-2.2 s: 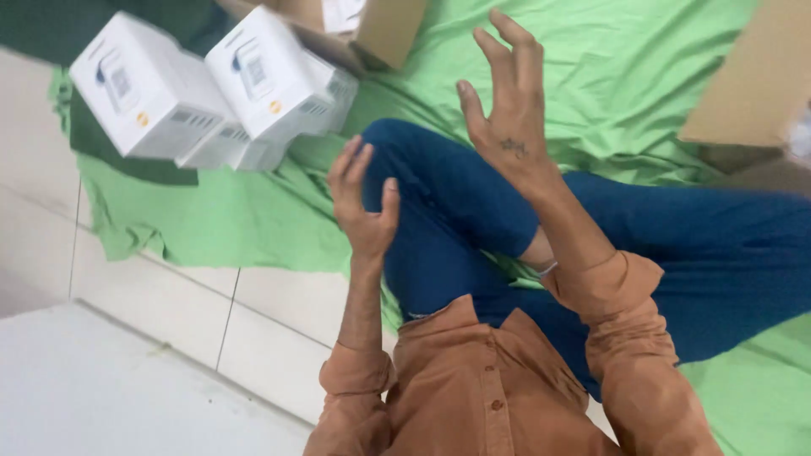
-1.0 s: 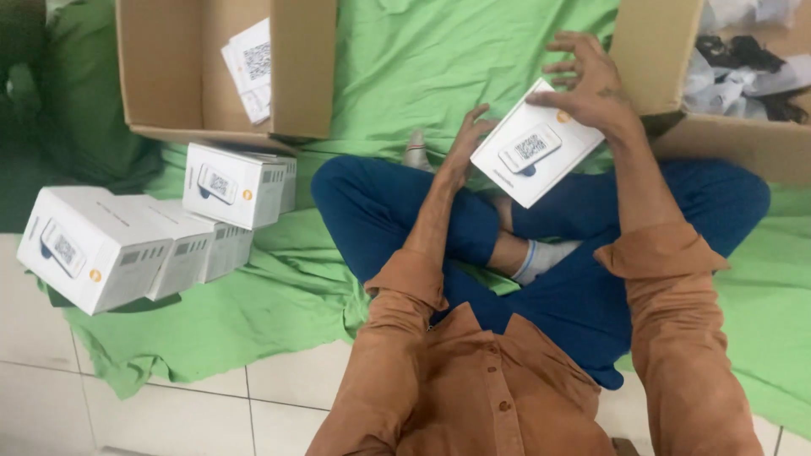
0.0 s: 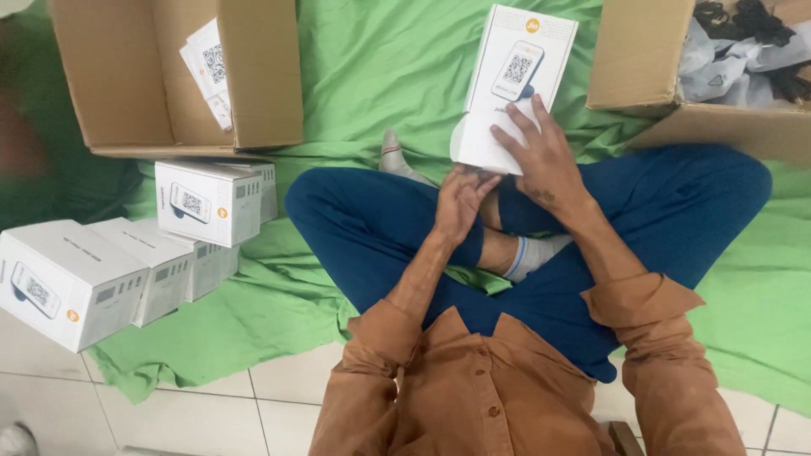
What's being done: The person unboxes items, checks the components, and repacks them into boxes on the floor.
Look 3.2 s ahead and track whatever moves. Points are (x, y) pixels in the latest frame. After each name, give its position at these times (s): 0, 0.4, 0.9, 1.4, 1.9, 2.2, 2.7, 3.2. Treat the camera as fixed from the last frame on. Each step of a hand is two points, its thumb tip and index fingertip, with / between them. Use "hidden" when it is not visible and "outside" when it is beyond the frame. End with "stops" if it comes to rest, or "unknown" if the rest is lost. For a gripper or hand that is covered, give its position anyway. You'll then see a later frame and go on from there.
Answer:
white product box with QR device picture: (517, 82) (527, 71) (504, 92) (496, 97) (493, 97) (498, 95) (512, 89) (507, 103)
left hand: (478, 176)/(483, 156) (517, 174)/(517, 133) (521, 150)/(506, 121) (518, 162)/(504, 120) (512, 163)/(504, 130) (471, 107)/(467, 96) (482, 97)/(478, 72) (483, 101)/(483, 67)
right hand: (517, 173)/(495, 131) (549, 136)/(520, 110) (553, 117)/(536, 101) (519, 72)/(522, 61) (501, 117)/(510, 93) (495, 97)/(521, 99) (494, 93)/(525, 79) (504, 103)/(526, 94)

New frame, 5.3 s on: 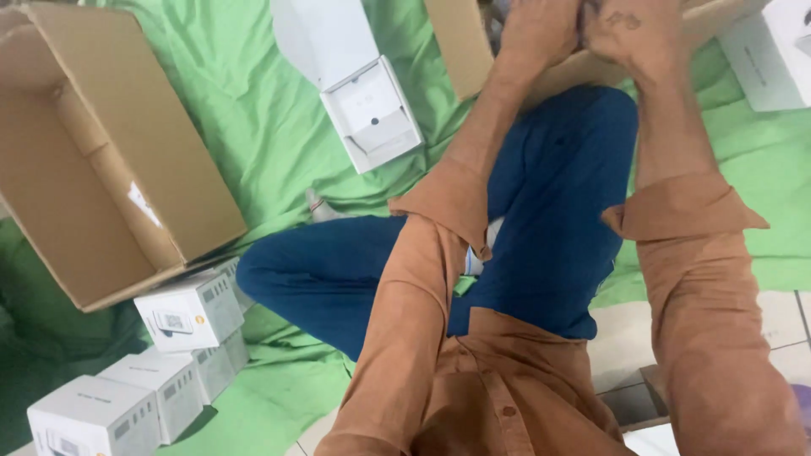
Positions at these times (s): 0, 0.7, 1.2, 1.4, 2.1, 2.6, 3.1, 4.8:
white product box with QR device picture: (370, 111) (370, 111) (365, 110) (354, 113) (364, 119) (341, 99) (308, 73) hidden
left hand: (579, 13)/(575, 3) (281, 58)/(283, 46) (322, 87)/(315, 53) (359, 119)/(329, 78) (344, 143)/(348, 120) (336, 129)/(330, 105) (303, 65)/(295, 53) unknown

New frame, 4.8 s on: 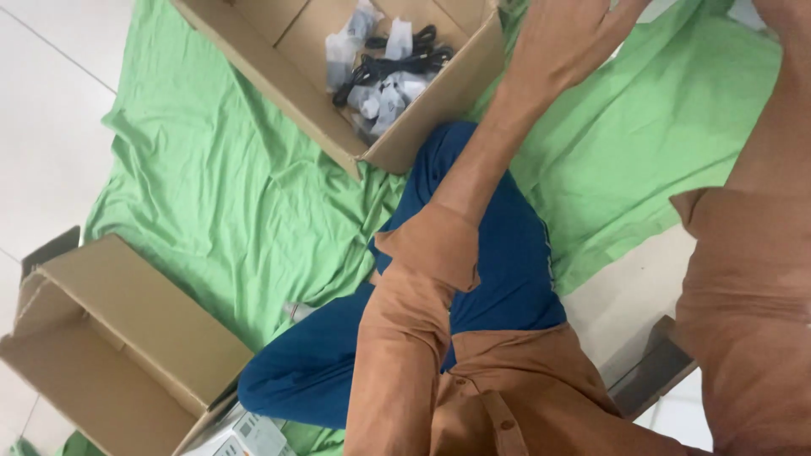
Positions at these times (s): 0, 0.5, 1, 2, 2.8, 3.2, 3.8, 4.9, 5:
white product box with QR device picture: (243, 437) (243, 437) (219, 450) (325, 180) (324, 204) (321, 213) (306, 219) (285, 230) (281, 234)
wrapped charger with black cable: hidden hidden hidden hidden hidden hidden (264, 246) (293, 239) (288, 242)

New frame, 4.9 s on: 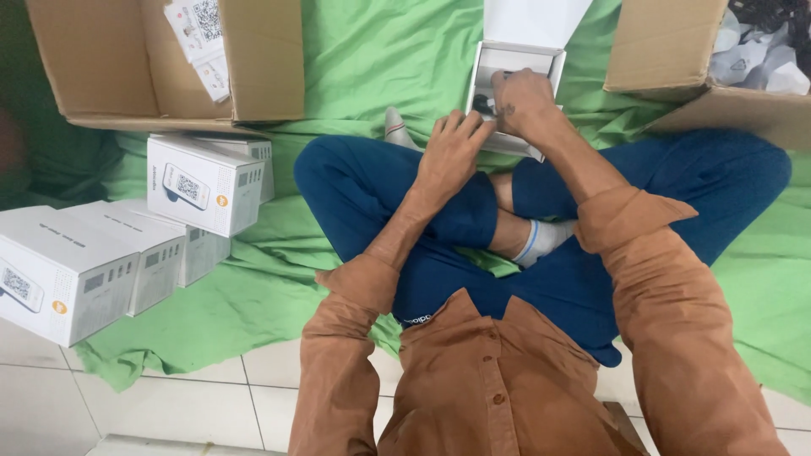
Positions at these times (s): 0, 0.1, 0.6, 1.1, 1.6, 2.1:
white product box with QR device picture: (513, 95) (515, 96) (530, 103) (525, 108) (526, 98) (507, 84)
wrapped charger with black cable: (490, 104) (492, 103) (632, 94) (631, 130) (628, 132) (709, 155)
left hand: (471, 146)/(490, 124) (470, 142)/(491, 118) (537, 129)/(555, 78) (520, 109)/(528, 94) (504, 128)/(547, 52) (596, 103)/(610, 51)
right hand: (499, 118)/(506, 90) (496, 122)/(506, 96) (616, 114)/(644, 91) (613, 141)/(638, 118) (610, 146)/(635, 120) (677, 165)/(720, 124)

